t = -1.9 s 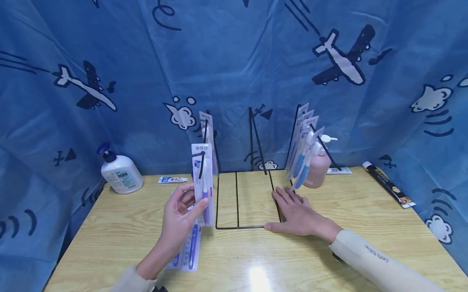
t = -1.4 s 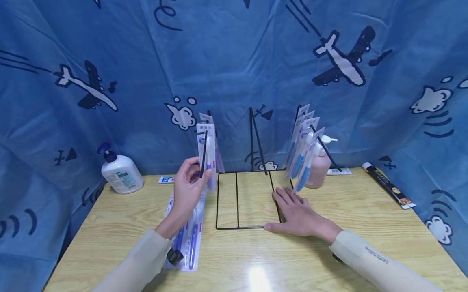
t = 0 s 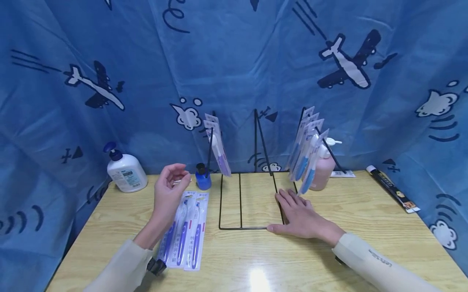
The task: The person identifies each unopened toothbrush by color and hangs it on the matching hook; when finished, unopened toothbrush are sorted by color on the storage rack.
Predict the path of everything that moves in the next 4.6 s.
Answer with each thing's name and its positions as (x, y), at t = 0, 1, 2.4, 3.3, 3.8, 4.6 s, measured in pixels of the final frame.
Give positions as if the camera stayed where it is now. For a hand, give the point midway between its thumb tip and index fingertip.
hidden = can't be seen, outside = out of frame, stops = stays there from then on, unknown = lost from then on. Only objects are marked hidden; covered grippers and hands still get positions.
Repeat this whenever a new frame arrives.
packaged purple toothbrush: (170, 232) (172, 229) (168, 194) (205, 209) (209, 192) (213, 157)
left hand: (189, 170) (172, 222) (173, 201) (206, 220) (210, 201) (215, 167)

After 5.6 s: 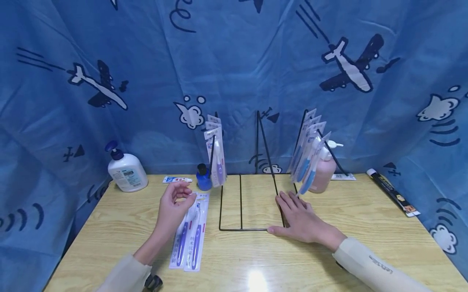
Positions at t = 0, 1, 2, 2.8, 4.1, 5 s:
packaged purple toothbrush: (184, 232) (182, 230) (170, 207) (190, 204) (215, 166) (216, 163)
left hand: (194, 187) (183, 223) (175, 208) (195, 213) (216, 175) (205, 189)

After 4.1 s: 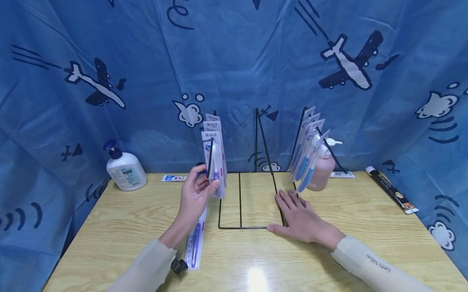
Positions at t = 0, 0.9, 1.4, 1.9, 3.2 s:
packaged purple toothbrush: (197, 234) (197, 234) (197, 234) (194, 233) (213, 227)
left hand: (215, 173) (204, 188) (197, 214) (195, 226) (215, 232)

